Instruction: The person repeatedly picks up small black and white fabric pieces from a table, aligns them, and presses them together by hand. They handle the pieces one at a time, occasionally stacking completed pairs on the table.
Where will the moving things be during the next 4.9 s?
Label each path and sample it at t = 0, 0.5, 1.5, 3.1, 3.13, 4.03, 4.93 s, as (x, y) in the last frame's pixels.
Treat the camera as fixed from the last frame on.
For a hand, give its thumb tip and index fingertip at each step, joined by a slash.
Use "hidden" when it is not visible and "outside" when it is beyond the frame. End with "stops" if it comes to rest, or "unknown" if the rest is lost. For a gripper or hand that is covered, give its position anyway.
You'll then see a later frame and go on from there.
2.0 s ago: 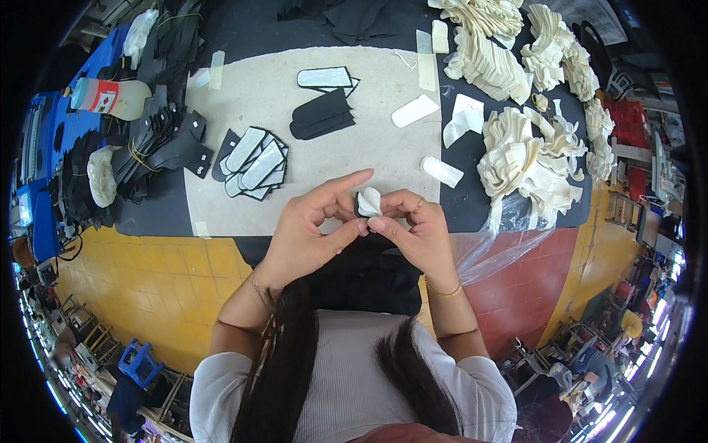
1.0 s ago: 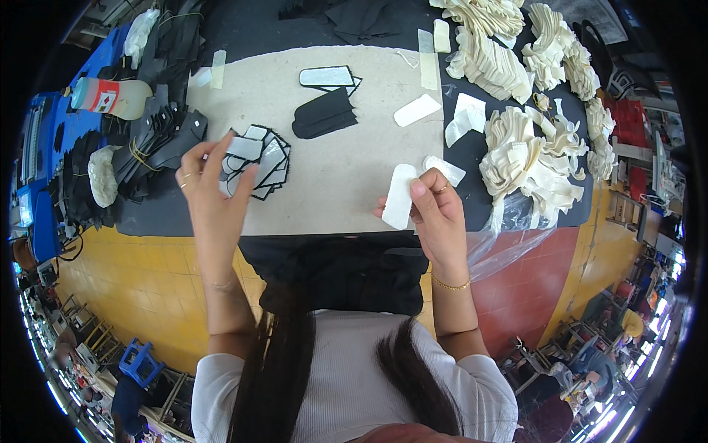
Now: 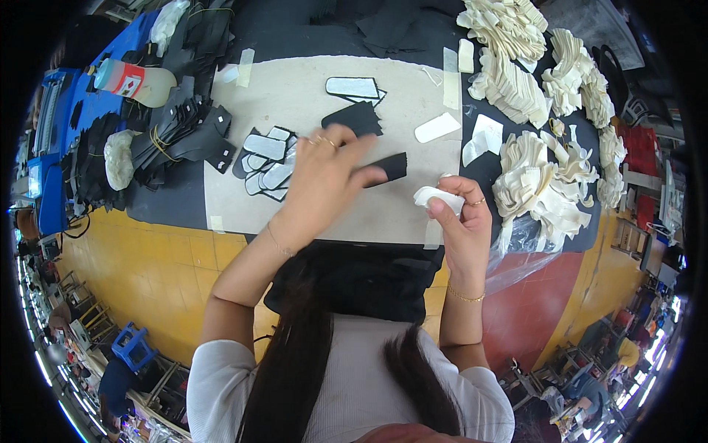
black rounded fabric piece: (352, 117) (357, 123) (386, 215) (389, 215) (390, 211) (391, 214) (263, 161)
white rounded fabric piece: (438, 199) (434, 201) (386, 215) (389, 215) (390, 211) (391, 214) (263, 161)
white rounded fabric piece: (459, 188) (459, 188) (459, 188) (459, 188) (459, 188) (445, 209) (433, 199)
left hand: (369, 171)/(367, 139) (346, 132)/(342, 116) (353, 249)/(363, 226) (380, 227)/(378, 205) (379, 226)/(377, 201) (377, 226)/(374, 205) (346, 138)/(344, 125)
right hand: (428, 201)/(438, 182) (427, 204)/(430, 193) (388, 207)/(394, 211) (415, 221)/(423, 204) (411, 221)/(417, 202) (441, 211)/(451, 206) (434, 204)/(440, 197)

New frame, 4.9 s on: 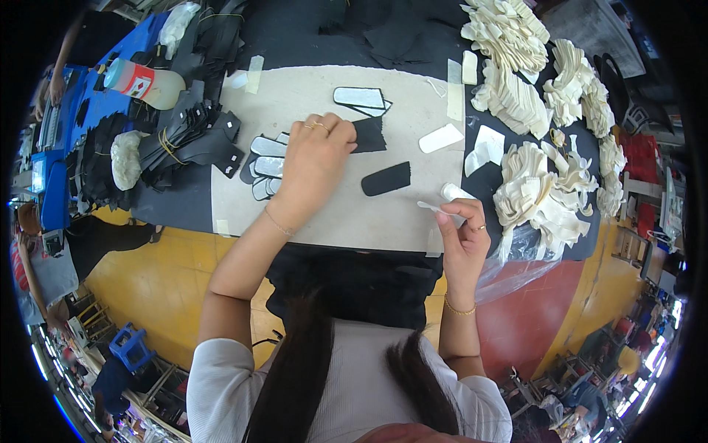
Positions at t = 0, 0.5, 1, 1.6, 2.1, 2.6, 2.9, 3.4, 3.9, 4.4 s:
black rounded fabric piece: (363, 134) (387, 218) stops
black rounded fabric piece: hidden (354, 137) (354, 137) (354, 137) (354, 137) (359, 139) (364, 137) (339, 149) (256, 164) (256, 166)
white rounded fabric piece: (436, 208) (426, 194) (360, 138) (359, 141) (365, 140) (362, 139) (365, 138) (342, 149) (258, 164) (256, 166)
white rounded fabric piece: (440, 138) (440, 138) (440, 138) (440, 138) (440, 138) (440, 138) (440, 138) (438, 142) (459, 148) (420, 207)
left hand: (352, 147)/(350, 134) (372, 195)/(372, 169) (346, 192)/(333, 159) (354, 193)/(341, 153) (358, 188)/(344, 146) (356, 172)/(347, 142) (354, 146)/(351, 127) (335, 150)/(333, 136) (323, 189)/(318, 164) (367, 254)/(373, 226)
right hand: (437, 213)/(442, 206) (428, 193)/(431, 184) (361, 130)/(365, 127) (361, 132)/(367, 130) (381, 128)/(395, 111) (399, 126)/(416, 104) (478, 136)/(482, 121) (449, 158)/(441, 129) (455, 156)/(464, 147) (425, 206)/(430, 195)

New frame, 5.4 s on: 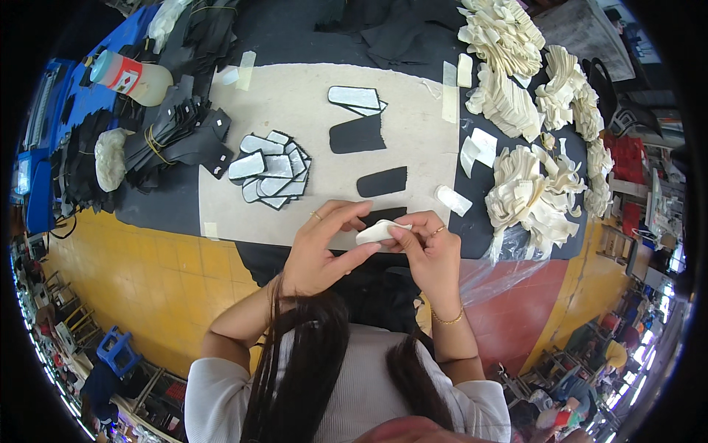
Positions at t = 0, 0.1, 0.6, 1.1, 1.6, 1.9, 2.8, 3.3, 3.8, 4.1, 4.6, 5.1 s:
black rounded fabric piece: (384, 216) (384, 216) (384, 216) (384, 216) (384, 216) (384, 216) (381, 220) (381, 220) (378, 221) (379, 222) (344, 208) (278, 168)
white rounded fabric piece: (382, 231) (383, 231) (365, 226) (369, 239) (387, 225) (380, 222) (380, 221) (380, 220) (377, 221) (378, 222) (344, 209) (278, 168)
white rounded fabric piece: hidden hidden (418, 222) (430, 148) stops
white rounded fabric piece: (452, 200) (452, 200) (452, 200) (452, 200) (452, 200) (452, 200) (452, 200) (452, 200) (452, 200) (452, 200) (406, 212) (381, 184)
left hand: (369, 247)/(367, 205) (371, 245)/(373, 208) (356, 232)/(358, 215) (352, 237)/(353, 233) (347, 253)/(351, 238) (348, 260)/(354, 242) (351, 257)/(362, 230) (361, 251)/(364, 223) (365, 232)/(365, 213) (366, 233)/(370, 214) (324, 222)/(327, 198) (357, 242)/(362, 210)
right hand: (392, 226)/(396, 222) (394, 229)/(396, 223) (426, 221)/(428, 212) (434, 178)/(460, 148) (393, 219)/(397, 221) (385, 215)/(390, 219) (401, 216)/(420, 208) (403, 245)/(422, 210) (392, 225)/(396, 211) (392, 226)/(398, 219) (414, 216)/(418, 209) (380, 175)/(388, 173)

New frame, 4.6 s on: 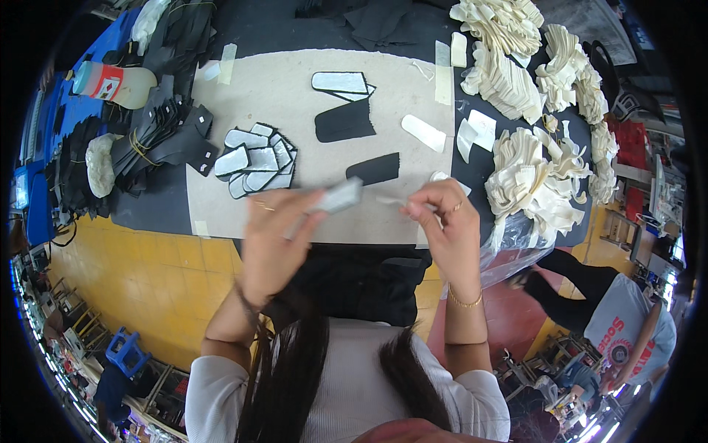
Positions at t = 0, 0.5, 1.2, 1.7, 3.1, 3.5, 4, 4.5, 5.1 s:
black rounded fabric piece: (374, 169) (374, 169) (374, 169) (374, 170) (224, 160) stops
black rounded fabric piece: (335, 199) (267, 160) stops
black rounded fabric piece: (344, 121) (344, 121) (344, 121) (344, 121) (380, 190) stops
white rounded fabric piece: (335, 199) (267, 160) stops
white rounded fabric piece: (398, 202) (372, 173) (372, 173) (374, 171) (224, 160) stops
white rounded fabric piece: hidden hidden hidden hidden (446, 201) (423, 217) (406, 210) (379, 188) (379, 186)
left hand: (315, 215)/(316, 189) (350, 234)/(354, 200) (359, 230)/(357, 189) (360, 216)/(360, 181) (370, 197)/(371, 169) (387, 220)/(398, 192) (357, 218)/(365, 198) (346, 232)/(353, 205) (349, 233)/(355, 205)
right hand: (408, 205)/(412, 198) (371, 163)/(381, 160) (373, 164)/(380, 164) (427, 155)/(443, 142) (438, 205)/(448, 194) (425, 216)/(430, 205) (412, 210)/(419, 209) (377, 180)/(386, 181) (376, 178)/(385, 178)

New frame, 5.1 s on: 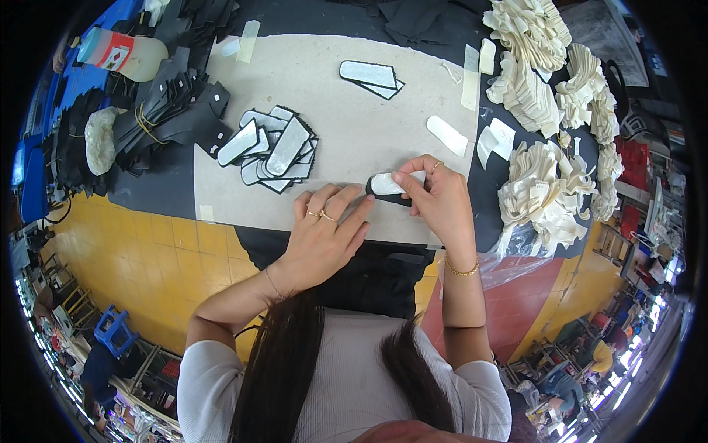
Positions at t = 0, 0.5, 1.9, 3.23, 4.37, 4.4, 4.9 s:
black rounded fabric piece: (393, 184) (393, 184) (396, 181) (397, 194) (284, 142) stops
white rounded fabric piece: (447, 135) (447, 135) (447, 135) (447, 135) (447, 135) (447, 135) (430, 173)
white rounded fabric piece: (395, 183) (396, 182) (395, 181) (396, 194) (284, 142) stops
white backing paper scrap: (485, 147) (485, 147) (485, 147) (485, 147) (457, 97) (453, 90) (453, 90)
left hand: (360, 228)/(369, 200) (370, 231)/(378, 194) (369, 222)/(378, 196) (375, 201)/(373, 187) (368, 221)/(379, 202) (368, 219)/(378, 201) (368, 214)/(380, 196)
right hand: (393, 175)/(401, 175) (393, 176)/(402, 176) (413, 176)/(433, 151) (472, 181)/(482, 167) (480, 132)/(487, 119) (477, 133)/(486, 118) (444, 179)/(443, 170)

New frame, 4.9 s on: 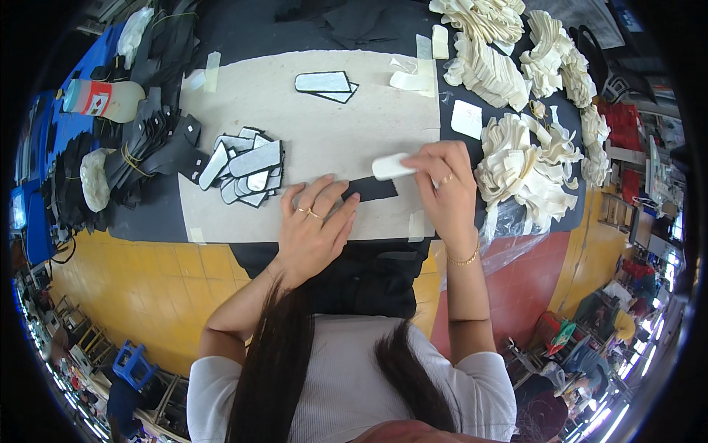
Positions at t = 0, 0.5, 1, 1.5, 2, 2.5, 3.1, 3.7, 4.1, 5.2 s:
black rounded fabric piece: (370, 188) (368, 189) (368, 189) (368, 189) (368, 189) (369, 187) (370, 193) (267, 156) (261, 150) hidden
white rounded fabric piece: (396, 166) (380, 194) (368, 190) (369, 190) (373, 190) (368, 186) (370, 193) (267, 156) (261, 150) hidden
pile of black-and-white fabric pairs: (244, 167) (244, 167) (244, 167) (244, 167) (244, 167) (244, 167) (244, 167) (253, 167) (258, 164) (288, 172)
white backing paper strip: hidden hidden hidden hidden hidden hidden (432, 116) (411, 107) stops
left hand: (348, 216)/(355, 197) (334, 218)/(338, 202) (334, 225)/(337, 205) (342, 227)/(349, 195) (343, 224)/(349, 195) (354, 204)/(352, 181) (359, 203)/(358, 187) (245, 188)/(211, 160) (265, 185)/(224, 135) (286, 194)/(255, 152)
right hand: (414, 170)/(409, 161) (388, 186)/(389, 185) (370, 181)/(375, 185) (372, 186)/(382, 184) (351, 231)/(361, 180) (402, 209)/(403, 191) (429, 154)/(437, 136) (316, 169)/(307, 129) (259, 159)/(248, 123) (305, 194)/(297, 140)

